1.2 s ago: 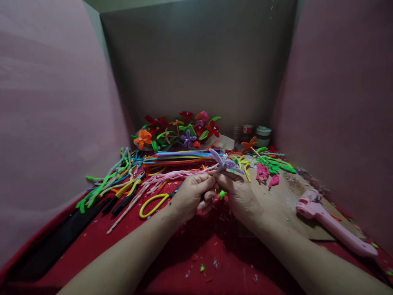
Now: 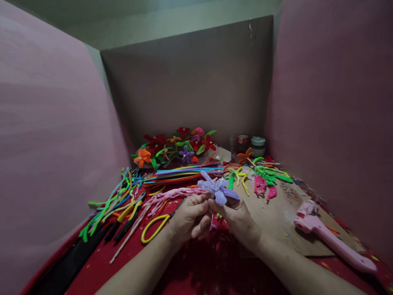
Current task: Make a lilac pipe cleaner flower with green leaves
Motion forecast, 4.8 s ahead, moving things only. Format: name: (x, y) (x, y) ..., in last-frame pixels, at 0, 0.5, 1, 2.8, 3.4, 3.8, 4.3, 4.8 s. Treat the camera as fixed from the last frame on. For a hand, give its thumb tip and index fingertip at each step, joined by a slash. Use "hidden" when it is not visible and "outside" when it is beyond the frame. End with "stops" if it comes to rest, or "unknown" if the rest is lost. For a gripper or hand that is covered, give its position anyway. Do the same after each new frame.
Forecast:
lilac pipe cleaner flower: (217, 189) (220, 184) (213, 177) (212, 179) (214, 181) stops
left hand: (209, 200)/(214, 208) (217, 201)/(216, 209) (209, 191)/(209, 200) (208, 195)/(209, 204) (213, 199)/(213, 207) (211, 198)/(211, 206) (208, 196)/(206, 205) (207, 197)/(207, 205)
right hand: (209, 201)/(205, 198) (214, 191)/(210, 189) (210, 183)/(204, 189) (211, 192)/(209, 201) (211, 193)/(209, 197) (210, 191)/(203, 197) (209, 192)/(207, 197) (210, 192)/(208, 195)

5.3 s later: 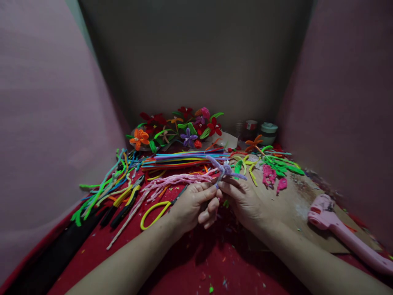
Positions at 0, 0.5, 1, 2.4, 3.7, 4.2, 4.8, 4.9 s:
left hand: (218, 187)/(221, 198) (217, 190)/(214, 202) (219, 187)/(219, 196) (220, 187)/(218, 201) (219, 197)/(221, 201) (218, 187)/(218, 197) (219, 193)/(215, 206) (218, 193)/(216, 205)
right hand: (219, 184)/(218, 188) (218, 186)/(217, 188) (219, 185)/(214, 181) (221, 187)/(212, 182) (219, 186)/(217, 184) (219, 184)/(212, 181) (219, 187)/(219, 186) (218, 187)/(217, 186)

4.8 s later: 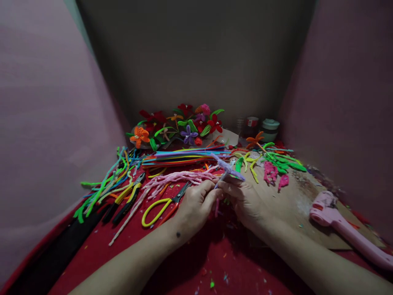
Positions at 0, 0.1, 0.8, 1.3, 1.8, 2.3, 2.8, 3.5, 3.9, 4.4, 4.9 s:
left hand: (220, 189)/(215, 202) (218, 189)/(217, 202) (218, 185)/(220, 194) (216, 192)/(218, 200) (220, 186)/(219, 199) (221, 187)/(221, 198) (217, 192)/(221, 197) (216, 191)/(216, 197) (214, 190)/(221, 193) (221, 186)/(216, 200) (221, 187)/(218, 199)
right hand: (219, 184)/(219, 182) (219, 184)/(217, 183) (220, 183)/(218, 184) (220, 184)/(218, 184) (221, 183)/(212, 185) (219, 185)/(220, 188) (219, 185)/(215, 181) (220, 185)/(214, 182) (217, 186)/(211, 181) (218, 183)/(210, 181) (220, 183)/(217, 191)

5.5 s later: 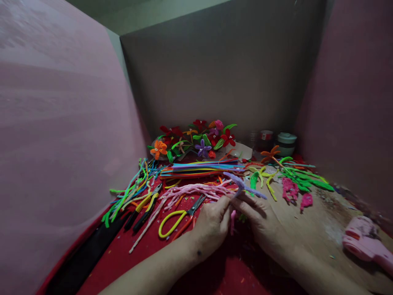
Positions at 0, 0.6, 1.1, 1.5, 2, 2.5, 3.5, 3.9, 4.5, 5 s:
left hand: (231, 208)/(239, 211) (238, 203)/(238, 216) (236, 203)/(238, 214) (241, 203)/(240, 217) (235, 207)/(237, 216) (236, 203)/(238, 211) (237, 204)/(236, 213) (233, 211)/(239, 210) (232, 205)/(237, 212) (237, 201)/(235, 211)
right hand: (234, 201)/(226, 196) (235, 198)/(232, 207) (239, 198)/(231, 202) (240, 200)/(230, 199) (235, 197)/(230, 196) (235, 198)/(231, 201) (234, 199)/(231, 203) (233, 203)/(235, 210) (232, 200)/(230, 204) (235, 197)/(228, 204)

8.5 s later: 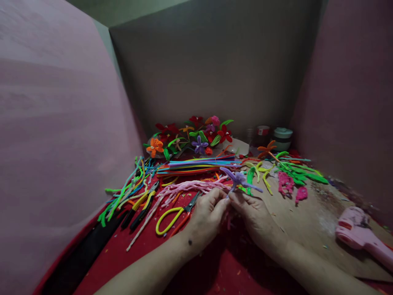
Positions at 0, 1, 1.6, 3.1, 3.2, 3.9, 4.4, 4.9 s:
left hand: (229, 198)/(228, 208) (234, 201)/(230, 207) (231, 196)/(230, 206) (233, 196)/(229, 208) (232, 195)/(230, 206) (225, 200)/(231, 204) (232, 195)/(228, 209) (227, 195)/(230, 198)
right hand: (230, 195)/(222, 201) (231, 193)/(225, 195) (233, 193)/(230, 208) (232, 193)/(226, 202) (232, 193)/(224, 197) (231, 193)/(225, 191) (232, 193)/(224, 198) (234, 195)/(228, 187)

